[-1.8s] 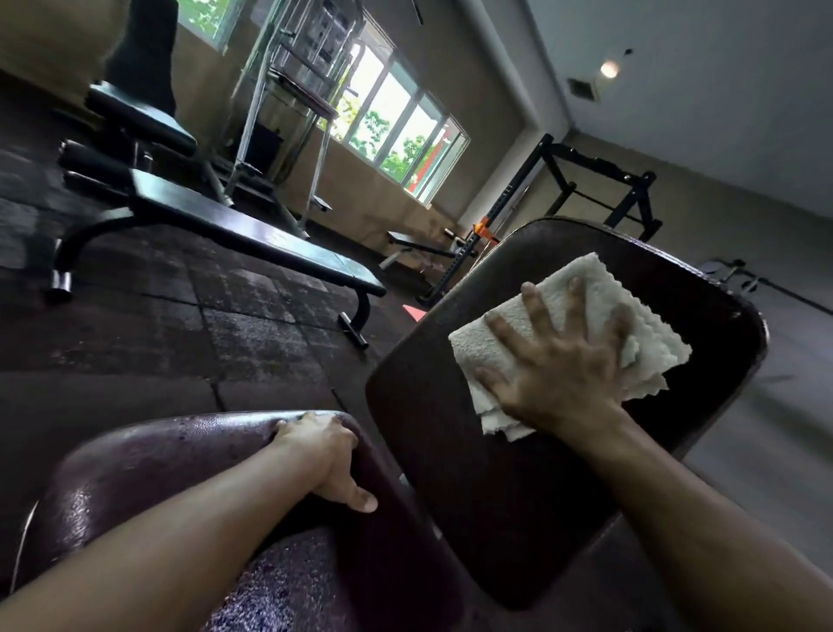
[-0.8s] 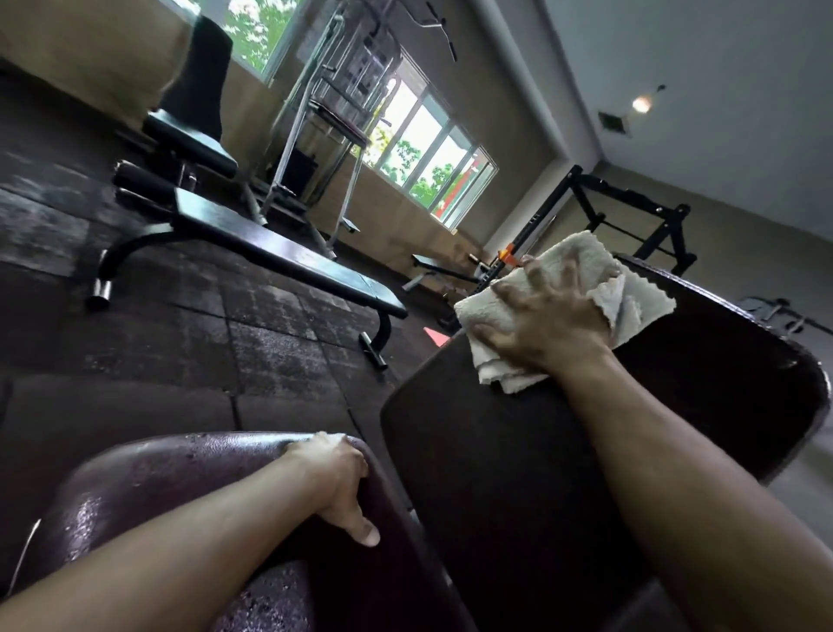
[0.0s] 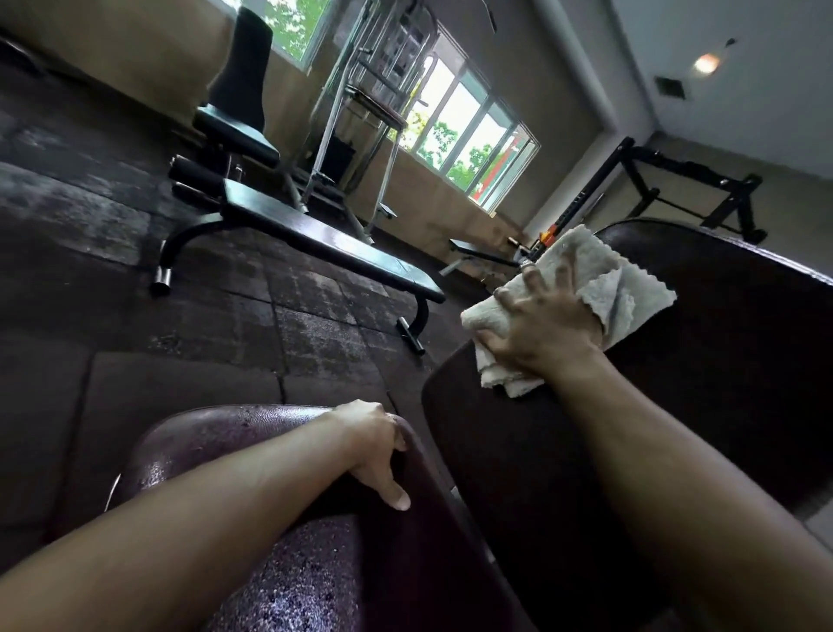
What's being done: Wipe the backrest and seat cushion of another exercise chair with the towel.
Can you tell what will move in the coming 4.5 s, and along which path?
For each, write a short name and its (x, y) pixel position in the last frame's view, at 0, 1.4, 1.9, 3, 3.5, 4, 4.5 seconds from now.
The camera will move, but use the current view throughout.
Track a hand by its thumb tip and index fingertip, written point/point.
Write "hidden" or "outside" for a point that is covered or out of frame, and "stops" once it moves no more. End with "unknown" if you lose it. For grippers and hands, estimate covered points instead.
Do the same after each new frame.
white towel: (566, 308) (510, 374) (521, 435) (576, 462) (635, 494) (657, 507) (765, 392)
right hand: (477, 324)/(501, 282) (435, 408)/(445, 360) (457, 494)/(469, 433) (474, 488)/(502, 430) (521, 523)/(544, 455) (548, 529)/(569, 457) (626, 389)/(666, 329)

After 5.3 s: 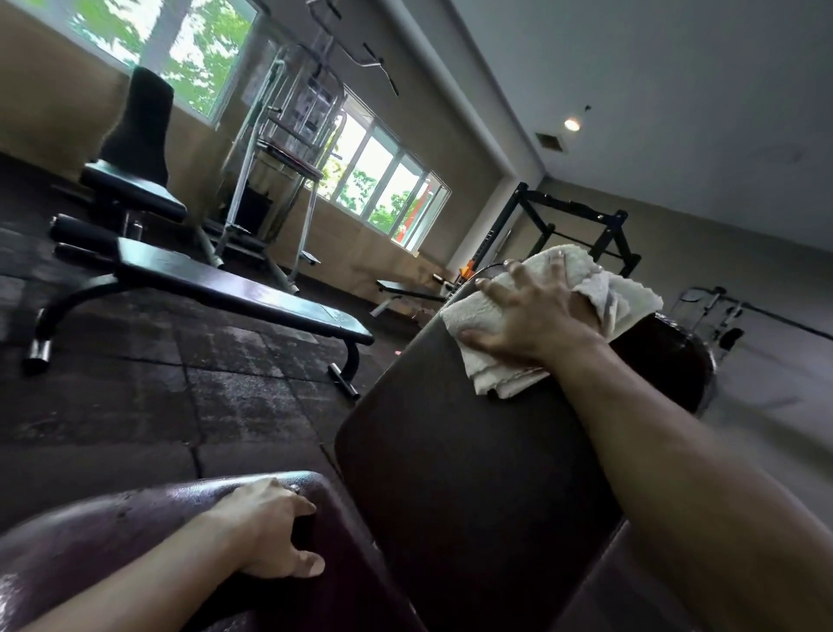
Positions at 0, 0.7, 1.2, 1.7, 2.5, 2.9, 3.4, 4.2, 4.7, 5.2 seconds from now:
white towel: (547, 318) (512, 351) (474, 441) (499, 479) (523, 534) (539, 499) (514, 525) outside (301, 463) outside
left hand: (324, 568)/(318, 497) (324, 564)/(315, 499) (326, 569)/(316, 503) (325, 568)/(315, 501) (325, 565)/(316, 500) (327, 562)/(319, 498) (241, 541)/(253, 499) (278, 619)/(243, 586) (273, 386)/(252, 376) (256, 626)/(209, 583)
right hand: (456, 331)/(479, 274) (427, 380)/(438, 315) (401, 474)/(407, 398) (419, 534)/(441, 455) (446, 579)/(464, 493) (463, 531)/(483, 475) (458, 528)/(464, 471) (334, 558)/(338, 547) (378, 419)/(384, 423) (337, 570)/(347, 556)

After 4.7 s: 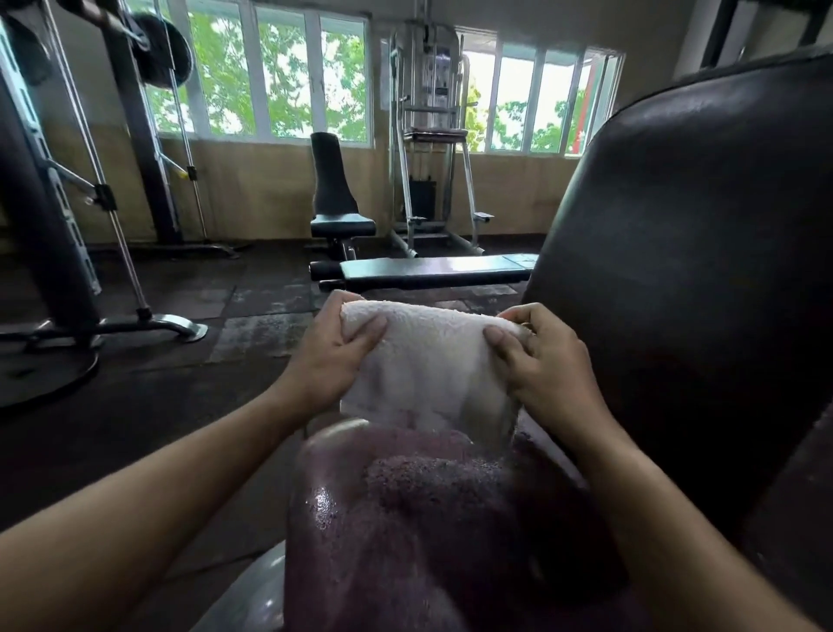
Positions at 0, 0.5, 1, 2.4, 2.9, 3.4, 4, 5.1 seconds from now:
white towel: (429, 370) (471, 531) (458, 509) (472, 495) (472, 491) (478, 495) (462, 435) (454, 415)
left hand: (388, 317)/(376, 315) (436, 487)/(402, 460) (408, 439)/(378, 426) (377, 491)/(378, 439) (378, 472)/(376, 429) (374, 483)/(373, 436) (369, 476)/(372, 435) (372, 466)/(367, 426)
right hand: (487, 324)/(494, 327) (505, 458)/(513, 447) (478, 432)/(477, 402) (398, 500)/(419, 432) (396, 483)/(425, 444) (409, 485)/(444, 448) (407, 420)/(447, 394) (398, 398)/(419, 390)

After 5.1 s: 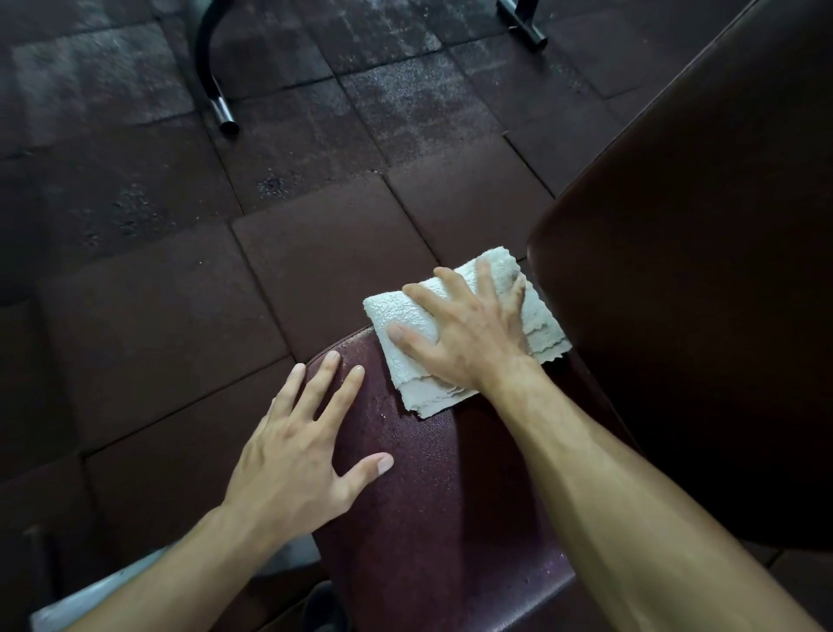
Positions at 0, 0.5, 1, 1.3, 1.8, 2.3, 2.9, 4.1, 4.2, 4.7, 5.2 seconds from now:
white towel: (463, 331) (488, 370) (576, 518) (561, 493) (559, 496) (563, 496) (590, 505) (465, 462) (465, 466) (518, 416) (664, 333)
left hand: (390, 455)/(357, 368) (395, 496)/(355, 397) (431, 546)/(386, 437) (428, 543)/(382, 437) (422, 552)/(386, 440) (462, 536)/(459, 470) (471, 467)/(483, 456) (426, 458)/(398, 479) (415, 473)/(394, 481) (414, 284)/(416, 277) unknown
right hand: (391, 325)/(408, 284) (417, 381)/(433, 321) (507, 539)/(519, 466) (476, 476)/(499, 401) (496, 499)/(511, 431) (537, 606)/(552, 505) (586, 552)/(580, 559) (521, 470)/(553, 454) (526, 468)/(545, 471) (619, 296)/(635, 241) (679, 322)/(591, 320)

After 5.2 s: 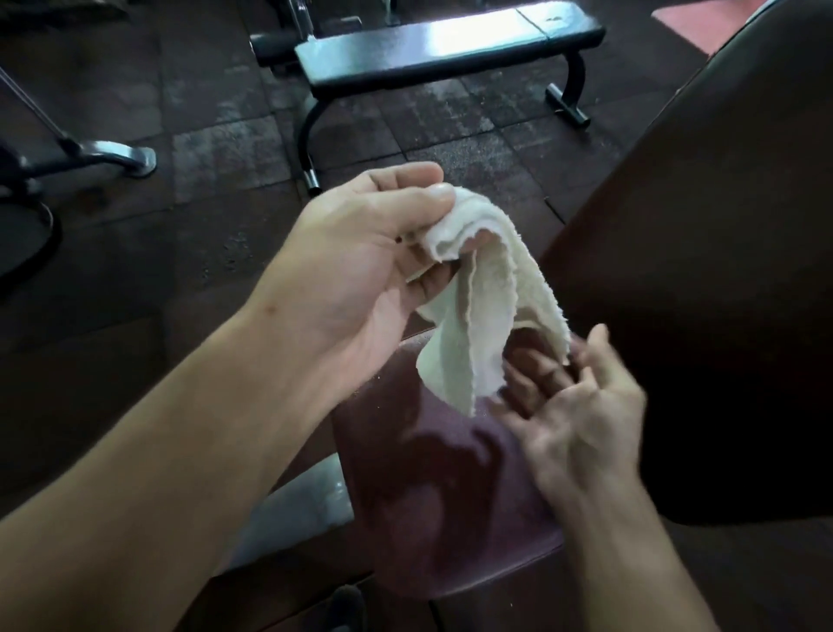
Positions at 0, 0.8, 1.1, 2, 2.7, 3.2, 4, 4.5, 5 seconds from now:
white towel: (487, 293) (432, 384) (469, 292) (483, 428) (480, 406) (498, 448) (504, 332) (501, 428) (458, 445)
left hand: (456, 195)/(449, 170) (368, 321)/(356, 311) (376, 248)/(371, 230) (418, 360)/(426, 367) (441, 402)/(410, 385) (475, 339)/(444, 326) (465, 354)/(484, 330) (409, 480)/(447, 435) (413, 390)/(397, 381)
right hand: (584, 326)/(539, 328) (540, 338)/(494, 368) (573, 252)/(558, 279) (578, 418)/(570, 422) (499, 460)/(489, 437) (526, 404)/(520, 405) (575, 375)/(555, 354) (538, 507)/(514, 480) (491, 454)/(530, 424)

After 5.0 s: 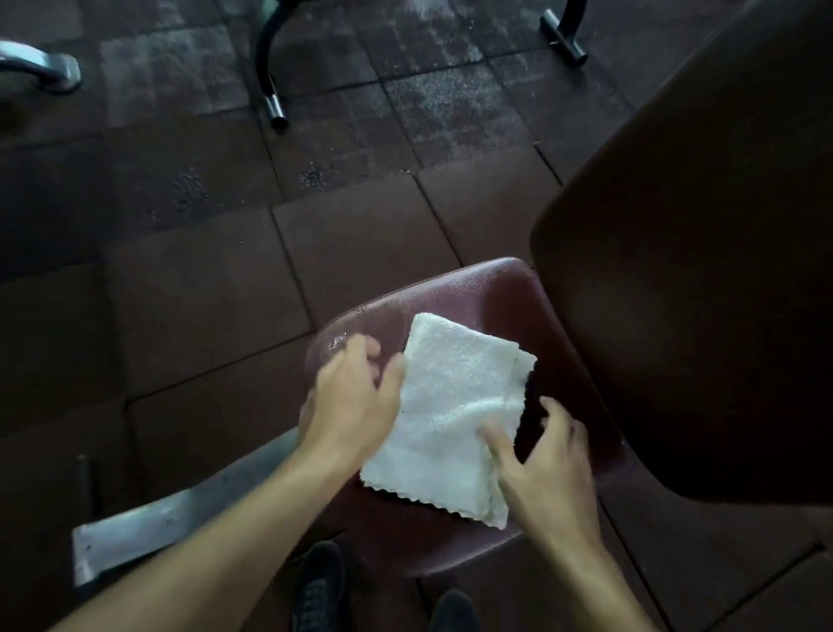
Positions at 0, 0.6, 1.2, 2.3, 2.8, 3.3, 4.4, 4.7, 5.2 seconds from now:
white towel: (450, 417) (455, 425) (436, 416) (411, 336) (386, 346) (369, 378) (456, 514) (524, 500) (500, 494)
left hand: (399, 355)/(379, 344) (422, 397)/(400, 376) (330, 393)/(317, 345) (330, 438)/(309, 357) (303, 437)/(279, 349) (276, 419)/(259, 367) (363, 518)/(345, 433) (361, 543)/(324, 437) (334, 544)/(325, 430)
right hand: (487, 427)/(529, 393) (467, 460)/(521, 427) (375, 404)/(411, 346) (347, 315)/(373, 282) (316, 348)/(341, 313) (298, 398)/(314, 350) (405, 581)/(391, 517) (469, 548)/(480, 471) (418, 527)/(443, 447)

